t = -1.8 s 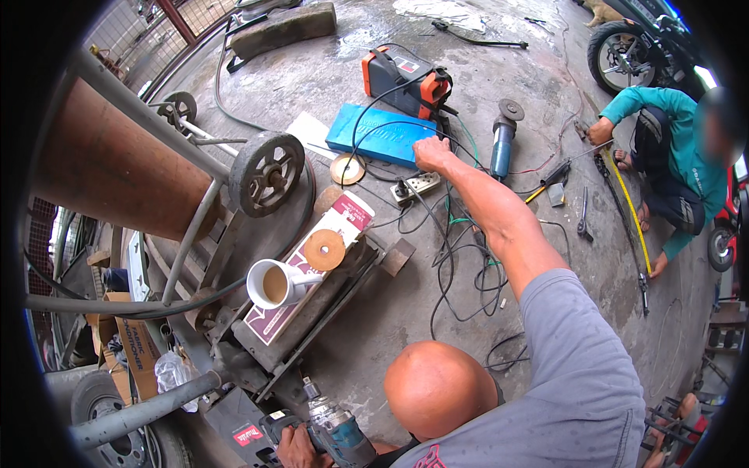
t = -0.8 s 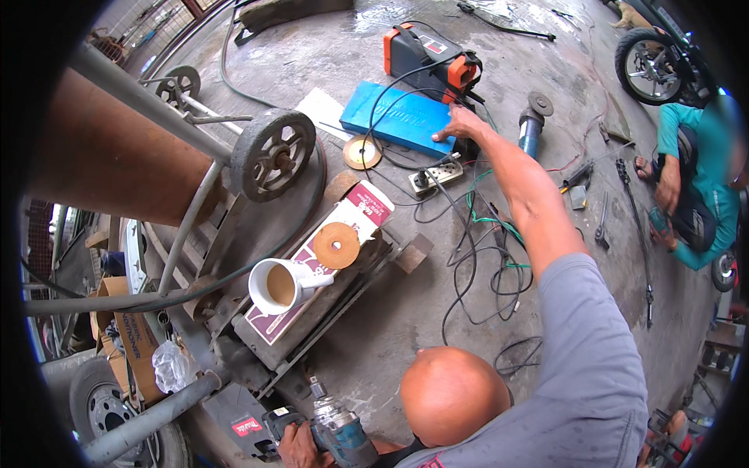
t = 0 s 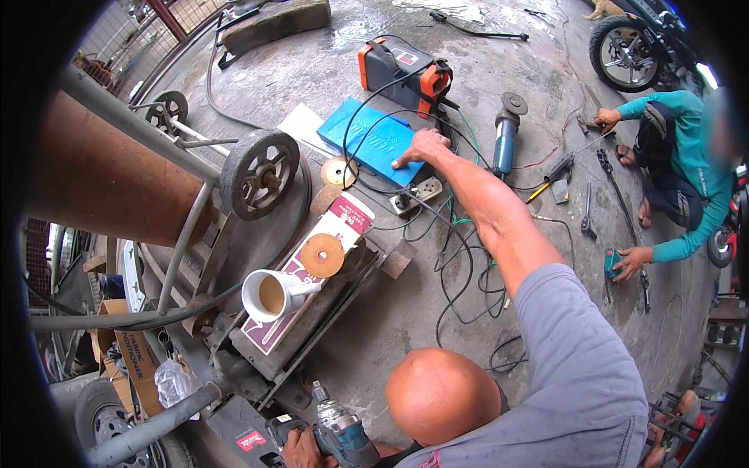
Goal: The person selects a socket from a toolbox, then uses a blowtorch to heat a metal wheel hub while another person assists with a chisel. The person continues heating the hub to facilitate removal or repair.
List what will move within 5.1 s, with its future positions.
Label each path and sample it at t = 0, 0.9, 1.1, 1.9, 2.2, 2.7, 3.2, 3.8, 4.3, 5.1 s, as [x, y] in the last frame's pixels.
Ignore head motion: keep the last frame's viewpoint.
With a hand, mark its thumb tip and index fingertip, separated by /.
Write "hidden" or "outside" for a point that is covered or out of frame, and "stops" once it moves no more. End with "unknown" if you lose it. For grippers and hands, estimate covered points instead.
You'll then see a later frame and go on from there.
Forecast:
blue socket toolbox: [372, 143] [391, 152] [391, 152] [391, 152] [391, 152] [381, 147] [377, 146] [371, 150] stops
teal cordless impact wrench: [345, 435] [338, 425] [339, 412] [349, 435] [347, 446] [294, 463] [277, 450] [303, 448] [336, 445] [325, 442]
left hand: [333, 451]/[314, 431] [326, 431]/[314, 415] [329, 421]/[317, 404] [341, 444]/[328, 430] [343, 453]/[330, 440] [293, 458]/[275, 447] [308, 431]/[295, 416] [295, 439]/[288, 429] [306, 439]/[305, 433] [303, 436]/[295, 428]
right hand: [395, 166]/[426, 138] [373, 176]/[373, 169] [366, 196]/[366, 176] [452, 149]/[450, 149] [414, 163]/[420, 162] [409, 155]/[409, 151] [399, 155]/[411, 150] [362, 104]/[371, 112] [370, 106]/[376, 115] [375, 129]/[384, 120]

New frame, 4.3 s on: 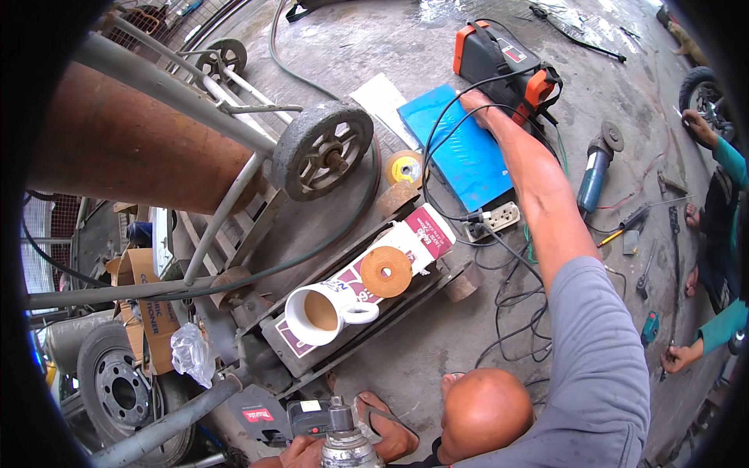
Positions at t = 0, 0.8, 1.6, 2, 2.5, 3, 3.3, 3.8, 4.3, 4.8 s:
teal cordless impact wrench: [348, 452] [338, 448] [341, 445] [335, 430] [337, 424] [335, 426] [332, 421] [322, 419] [331, 425] [327, 425]
left hand: [320, 442]/[319, 433] [318, 439]/[311, 427] [336, 442]/[335, 430] [329, 430]/[327, 418] [328, 422]/[325, 410] [324, 418]/[319, 405] [317, 410]/[319, 400] [273, 393]/[323, 406] [300, 409]/[317, 401] [323, 422]/[317, 410]
right hand: [457, 94]/[460, 105] [459, 122]/[469, 113] [459, 146]/[474, 149] [420, 171]/[428, 157] [416, 176]/[424, 167] [435, 143]/[431, 170] [458, 132]/[436, 157] [515, 161]/[514, 173] [499, 186]/[498, 182] [484, 176]/[479, 174]

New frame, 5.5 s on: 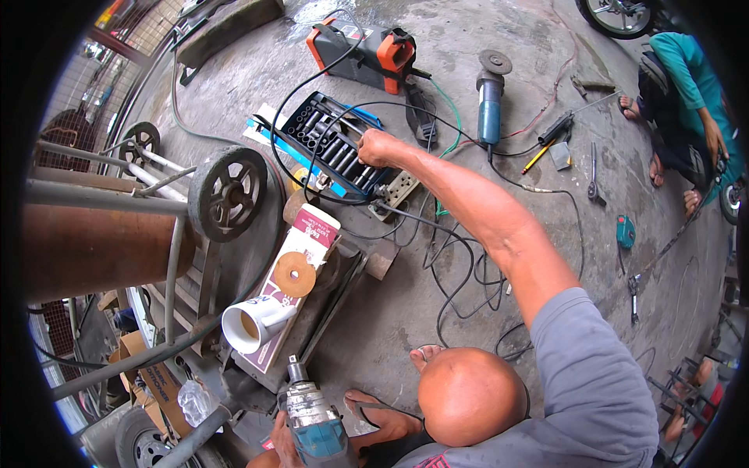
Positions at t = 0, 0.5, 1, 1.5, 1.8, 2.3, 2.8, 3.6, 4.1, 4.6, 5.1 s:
teal cordless impact wrench: [316, 428] [324, 428] [325, 426] [333, 424] [340, 424] [344, 428] [345, 430] [345, 431] [345, 432] [334, 428] [334, 421]
deep steel socket: hidden hidden [354, 165] [362, 161] [369, 186] [362, 212] [357, 221] [349, 230] [349, 228] [400, 130] [356, 140]
left hand: [308, 423]/[301, 413] [308, 423]/[301, 413] [307, 420]/[302, 410] [323, 422]/[321, 411] [332, 435]/[324, 418] [340, 442]/[327, 419] [343, 446]/[329, 421] [344, 447]/[328, 420] [343, 444]/[328, 421] [339, 442]/[323, 421] [338, 436]/[323, 412]
right hand: [362, 156]/[363, 159] [350, 168]/[359, 156] [357, 168]/[356, 166] [370, 169]/[358, 158] [377, 192]/[356, 170] [367, 204]/[351, 192] [357, 214]/[354, 201] [338, 223]/[347, 211] [336, 221]/[351, 212] [392, 135]/[387, 119] [371, 153]/[356, 149]

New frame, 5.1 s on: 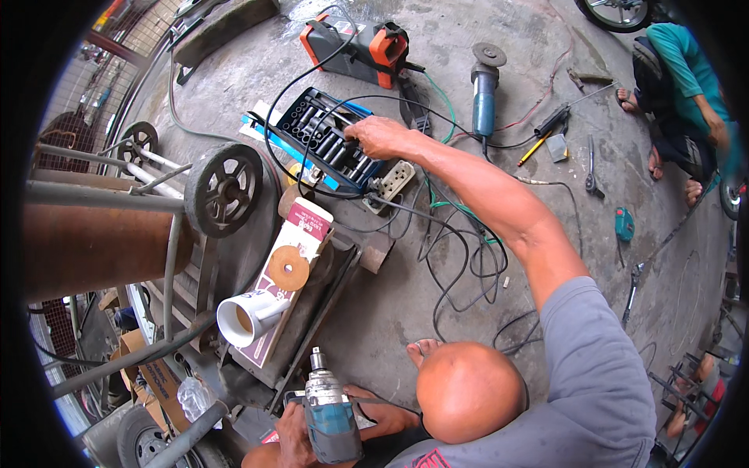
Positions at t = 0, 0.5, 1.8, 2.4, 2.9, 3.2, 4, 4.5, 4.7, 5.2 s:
teal cordless impact wrench: [330, 415] [344, 414] [355, 421] [355, 419] [357, 420] [360, 421] [364, 415] [366, 396] [368, 390] [347, 379]
left hand: [334, 431]/[319, 406] [340, 432]/[326, 408] [349, 443]/[329, 424] [349, 440]/[331, 420] [350, 440]/[333, 418] [353, 441]/[334, 417] [349, 436]/[332, 413] [353, 428]/[333, 397] [354, 423]/[332, 395] [343, 411]/[321, 389]
right hand: [364, 147]/[350, 143] [346, 164]/[339, 163] [390, 158]/[389, 150] [413, 145]/[424, 142] [363, 179]/[375, 169] [324, 191]/[329, 167] [391, 138]/[392, 122] [374, 159]/[377, 132] [376, 158]/[380, 134] [371, 183]/[371, 153]

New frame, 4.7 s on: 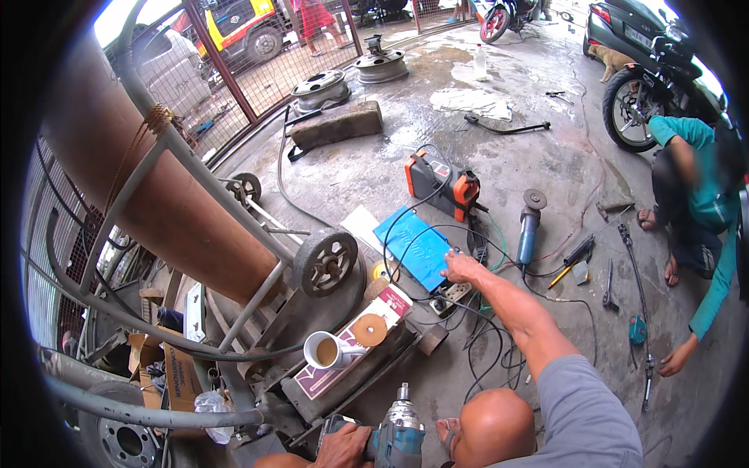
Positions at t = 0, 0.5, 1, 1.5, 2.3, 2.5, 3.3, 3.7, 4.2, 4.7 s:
teal cordless impact wrench: [399, 438] [391, 414] [367, 318] [440, 218] [417, 243] [412, 245] [325, 326] [330, 328] stops
left hand: [377, 464]/[367, 435] [378, 441]/[369, 417] [384, 374]/[362, 343] [392, 284]/[375, 254] [335, 323]/[327, 305] [326, 306]/[328, 301] [247, 290]/[263, 277] [248, 291]/[265, 275] [250, 301]/[267, 287] [242, 303]/[262, 285]
right hand: [438, 276]/[443, 259] [438, 288]/[440, 269] [394, 408]/[372, 350] [366, 276]/[369, 208] [358, 283]/[355, 251] [351, 285]/[349, 261] [311, 381]/[315, 335] [319, 389]/[318, 340] [320, 392]/[318, 331] [321, 396]/[315, 334]

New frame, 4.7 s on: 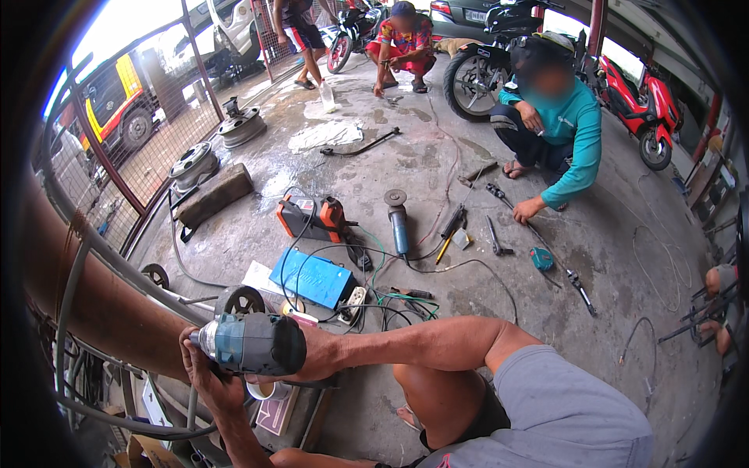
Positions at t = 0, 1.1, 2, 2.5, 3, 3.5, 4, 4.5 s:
teal cordless impact wrench: [252, 343] [327, 204] [329, 206] [327, 210] [325, 211] [317, 218] stops
left hand: [184, 346]/[194, 329] [240, 334]/[243, 327] [247, 337]/[249, 329] [251, 337]/[253, 329] [254, 337]/[256, 329] stops
right hand: [260, 391]/[240, 346] [290, 230]/[299, 227] [289, 233]/[299, 233] [290, 237]/[299, 235] [287, 239]/[297, 231] [285, 246]/[292, 223] [284, 250]/[292, 229] [282, 252]/[291, 233]

